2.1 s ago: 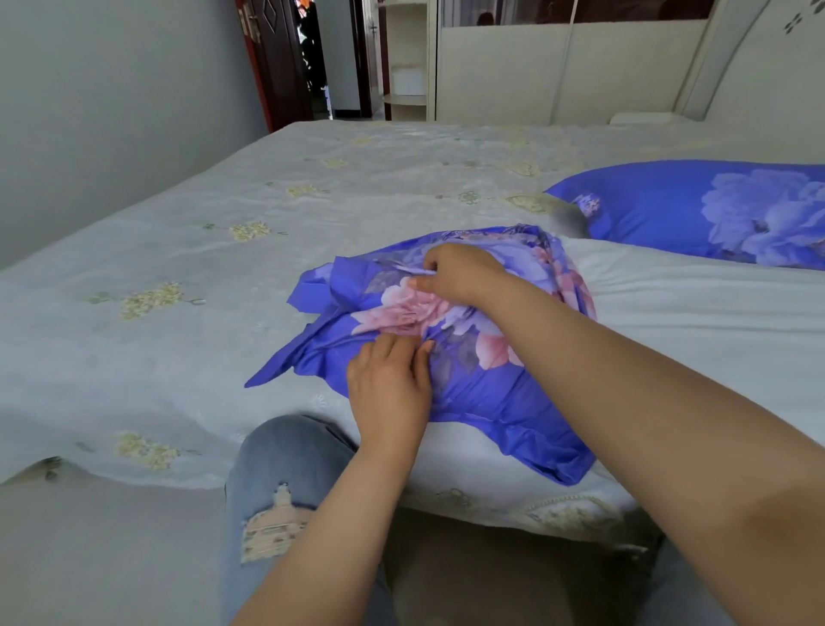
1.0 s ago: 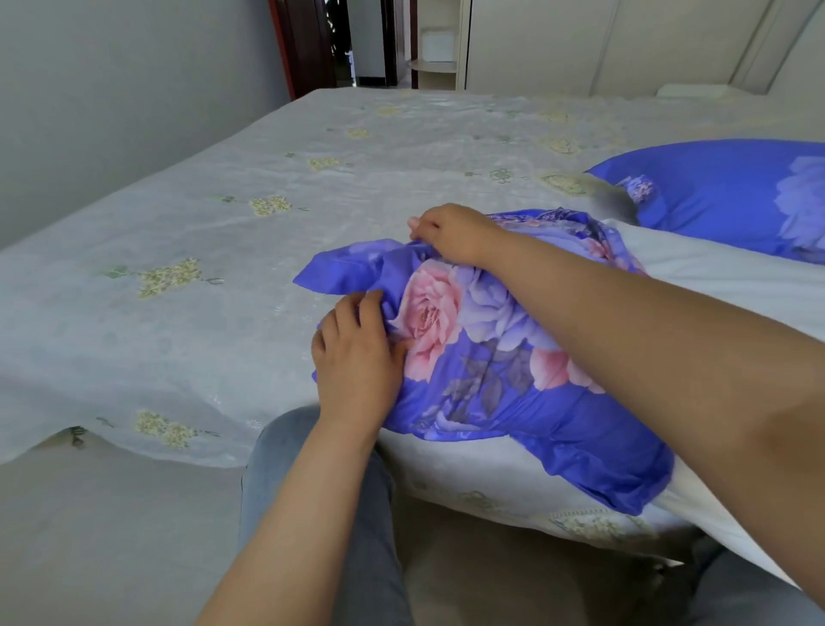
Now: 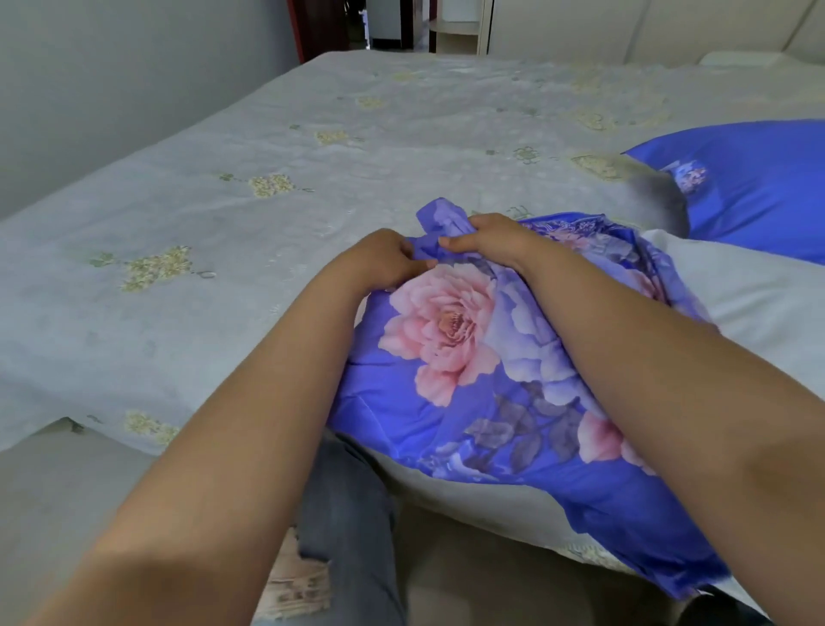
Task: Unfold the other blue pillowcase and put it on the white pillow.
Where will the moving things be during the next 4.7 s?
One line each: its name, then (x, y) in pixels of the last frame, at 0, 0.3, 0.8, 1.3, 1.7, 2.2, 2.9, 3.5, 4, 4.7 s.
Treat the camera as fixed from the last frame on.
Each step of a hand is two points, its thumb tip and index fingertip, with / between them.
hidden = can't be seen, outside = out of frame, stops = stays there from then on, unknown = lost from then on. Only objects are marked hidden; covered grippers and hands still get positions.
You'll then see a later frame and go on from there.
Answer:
blue floral pillowcase: (509, 368) (513, 366) (505, 367) (550, 413) (538, 355) (541, 361) (550, 365) (555, 358) (544, 361) (554, 355)
white pillow: (748, 303) (744, 309) (757, 330) hidden hidden outside hidden hidden outside hidden
left hand: (435, 258)/(410, 280) (416, 248)/(408, 253) (394, 302)/(367, 330) (302, 376)/(331, 385) (382, 433)/(377, 442) (412, 467)/(403, 488) (368, 458)/(368, 459) (353, 354)/(343, 412) (371, 318)/(364, 331) (346, 244)/(353, 278)
right hand: (439, 241)/(449, 246) (481, 227)/(478, 229) (469, 218)/(490, 209) (439, 311)/(444, 295) (410, 460)/(399, 403) (422, 449)/(420, 447) (413, 456)/(415, 446) (424, 432)/(438, 427) (587, 434)/(587, 417) (753, 490)/(728, 519)

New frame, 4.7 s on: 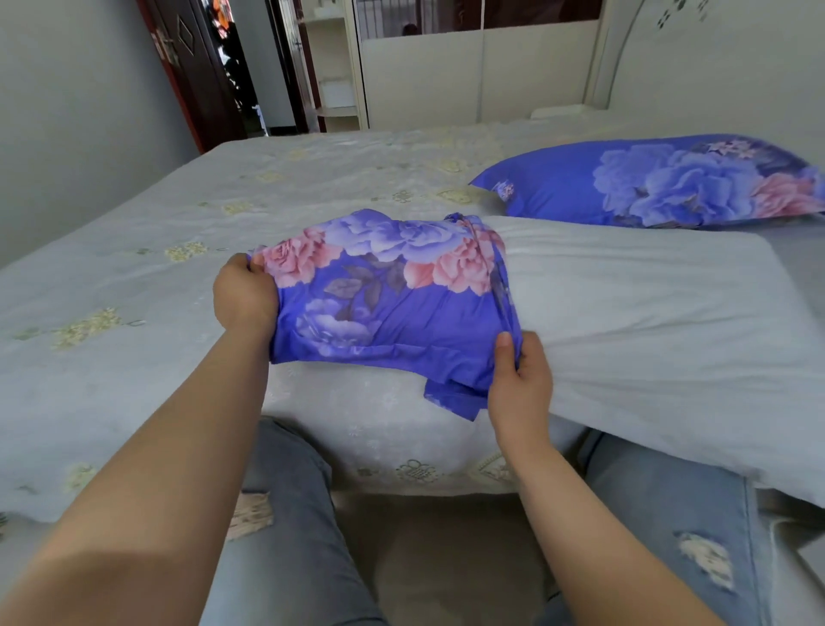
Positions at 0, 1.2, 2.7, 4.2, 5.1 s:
blue floral pillowcase: (393, 294) (412, 322) (439, 371) (418, 378) (409, 383)
white pillow: (632, 329) (680, 291) (645, 290) (613, 292) (595, 286)
left hand: (248, 259)/(258, 282) (258, 311)/(263, 316) (401, 244)/(384, 247) (401, 257)/(409, 265) (323, 274)/(324, 273)
right hand: (503, 333)/(496, 353) (483, 225)/(491, 240) (442, 242)/(468, 260) (429, 245)/(422, 229) (400, 244)/(413, 266)

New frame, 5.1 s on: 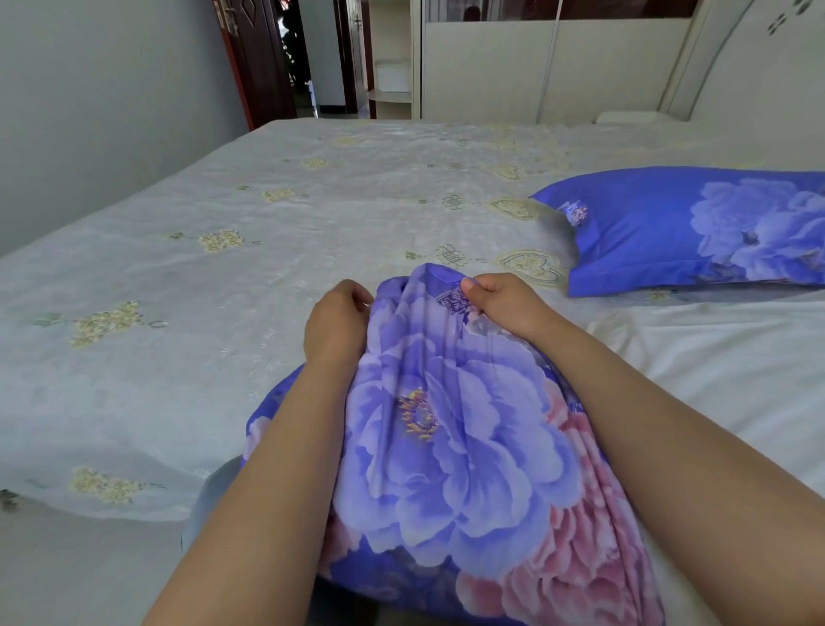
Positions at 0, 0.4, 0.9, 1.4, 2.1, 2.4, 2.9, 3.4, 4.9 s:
blue floral pillowcase: (451, 452) (455, 453) (464, 424) (450, 293) (441, 297) (441, 296) (445, 278) (467, 288) (511, 298)
white pillow: (715, 381) (729, 396) (810, 398) (794, 210) (807, 203) (780, 206) (801, 175) outside (773, 272)
left hand: (366, 304)/(368, 304) (384, 334)/(380, 346) (342, 284)/(355, 298) (343, 219)/(343, 208) (324, 271)/(333, 289) (328, 260)/(340, 275) (296, 256)/(310, 264) (332, 177)/(306, 171) (349, 190)/(357, 218)
right hand: (461, 281)/(473, 309) (474, 280)/(491, 308) (517, 264)/(556, 289) (522, 142)/(539, 161) (486, 159)/(530, 150) (487, 154)/(508, 182) (607, 85)/(608, 111) (585, 124)/(616, 159) (365, 222)/(415, 224)

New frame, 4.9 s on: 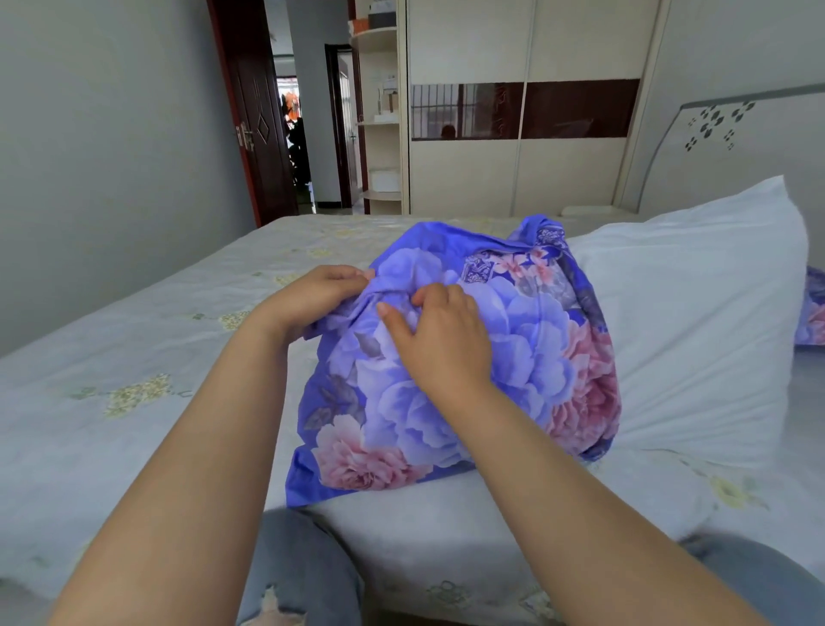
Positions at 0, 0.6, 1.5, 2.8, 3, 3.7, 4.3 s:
blue floral pillowcase: (496, 355) (452, 375) (473, 392) (459, 412) (474, 416) (490, 418) (462, 440)
white pillow: (670, 329) (679, 330) (714, 338) (719, 342) (723, 340) (727, 335) (709, 333)
left hand: (372, 279)/(377, 298) (379, 302)/(397, 300) (420, 309)/(427, 308) (421, 359)/(427, 359) (436, 363)/(451, 372) (449, 359)/(476, 362) (442, 393)/(450, 384)
right hand: (387, 302)/(421, 302) (440, 316)/(449, 336) (479, 337)/(488, 338) (475, 356)/(483, 366) (498, 363)/(500, 376) (514, 379)/(493, 371) (455, 382)/(466, 325)

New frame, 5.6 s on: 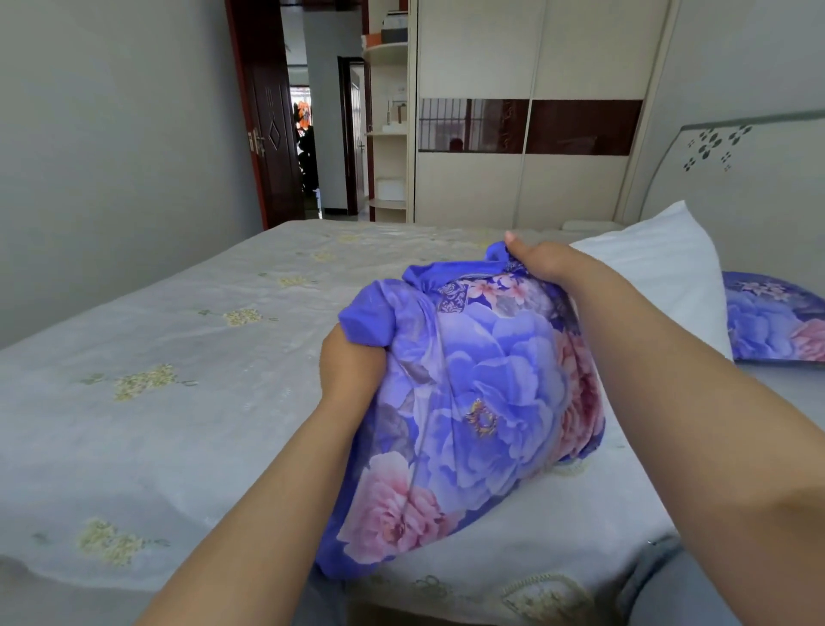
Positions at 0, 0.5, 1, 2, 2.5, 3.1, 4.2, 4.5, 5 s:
blue floral pillowcase: (464, 400) (448, 329) (423, 367) (421, 363) (428, 344) (430, 352) (440, 364) (439, 372) (448, 319)
white pillow: (657, 284) (716, 266) (618, 396) (649, 384) (640, 393) (638, 397) (629, 396) (635, 396) (639, 404)
left hand: (363, 330)/(371, 331) (326, 247)/(327, 244) (306, 278)/(304, 285) (478, 356)/(471, 353) (458, 368)/(424, 350) (484, 390)/(458, 367) (393, 372)/(364, 354) (330, 376)/(334, 400) (329, 285)/(333, 303)
right hand: (504, 235)/(523, 270) (570, 217)/(541, 223) (570, 260)/(564, 265) (543, 342)/(552, 358) (520, 353)/(518, 370) (523, 377)/(511, 377) (528, 376)/(520, 386) (524, 387)/(524, 409) (500, 445)/(515, 447)

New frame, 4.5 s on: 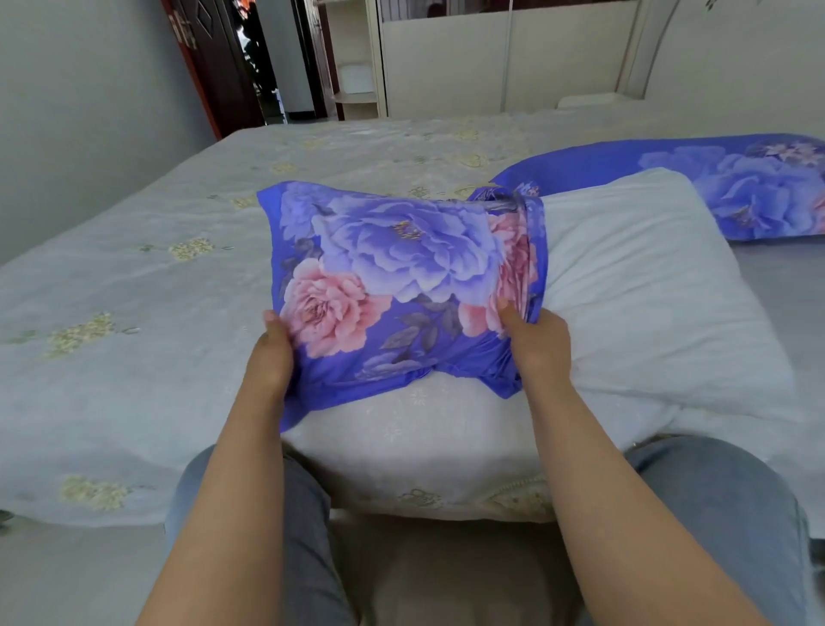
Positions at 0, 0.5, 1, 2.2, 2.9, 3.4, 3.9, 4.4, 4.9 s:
blue floral pillowcase: (402, 290) (404, 225) (412, 304) (433, 311) (447, 329) (427, 241) (364, 155) (327, 208) (362, 247)
white pillow: (632, 297) (636, 306) (672, 264) (720, 288) (691, 256) (668, 165) (510, 208) (456, 302) (462, 370)
left hand: (274, 309)/(291, 333) (237, 195)/(253, 219) (232, 305)/(242, 318) (469, 243)/(449, 215) (466, 284)/(450, 235) (445, 199)/(413, 140) (341, 162)/(345, 146) (353, 242)/(359, 241) (394, 306)/(401, 299)
right hand: (502, 298)/(502, 322) (477, 364)/(495, 363) (631, 328)/(606, 341) (584, 231)/(588, 254) (515, 250)/(552, 256) (541, 101)/(541, 112) (422, 228)/(402, 205) (404, 293)/(435, 240) (488, 268)/(517, 246)

